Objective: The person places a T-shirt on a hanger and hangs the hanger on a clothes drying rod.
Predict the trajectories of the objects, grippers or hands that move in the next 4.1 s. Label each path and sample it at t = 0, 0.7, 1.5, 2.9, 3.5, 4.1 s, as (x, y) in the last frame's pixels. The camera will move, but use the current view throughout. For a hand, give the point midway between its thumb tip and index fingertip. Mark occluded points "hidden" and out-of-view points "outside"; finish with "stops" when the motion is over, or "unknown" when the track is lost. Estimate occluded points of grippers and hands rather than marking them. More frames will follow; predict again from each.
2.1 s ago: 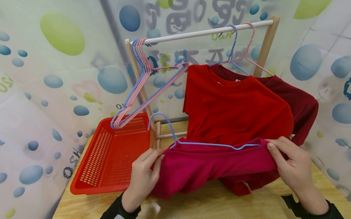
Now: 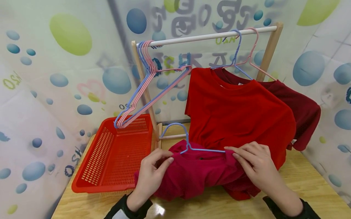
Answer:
blue wire hanger: (188, 146) (191, 148) (193, 147) (201, 146) (219, 140) (231, 139)
left hand: (178, 157) (181, 158) (182, 158) (188, 157) (162, 155) (153, 157)
right hand: (235, 154) (226, 155) (220, 154) (217, 152) (232, 147) (242, 146)

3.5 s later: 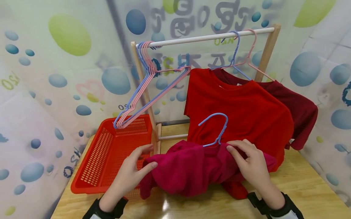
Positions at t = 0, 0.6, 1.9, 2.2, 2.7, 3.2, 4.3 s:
magenta T-shirt: (197, 168) (194, 168) (195, 169) (195, 168) (199, 164) (202, 160) (199, 167)
blue wire hanger: (218, 140) (230, 138) (207, 141) (201, 138) (189, 133) (179, 125) (197, 134)
left hand: (161, 155) (153, 157) (172, 156) (168, 155) (160, 153) (155, 149) (166, 153)
right hand: (231, 147) (241, 146) unknown

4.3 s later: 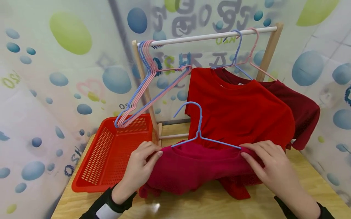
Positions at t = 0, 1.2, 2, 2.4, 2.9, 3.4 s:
magenta T-shirt: (200, 166) (202, 164) (210, 152) (216, 137) (219, 124) (213, 117)
blue wire hanger: (199, 133) (227, 125) (233, 114) (233, 95) (234, 74) (233, 62)
left hand: (168, 152) (147, 150) (147, 145) (159, 155) (164, 155) (166, 156)
right hand: (248, 150) (269, 147) (276, 146) (272, 132) (266, 114) (260, 95)

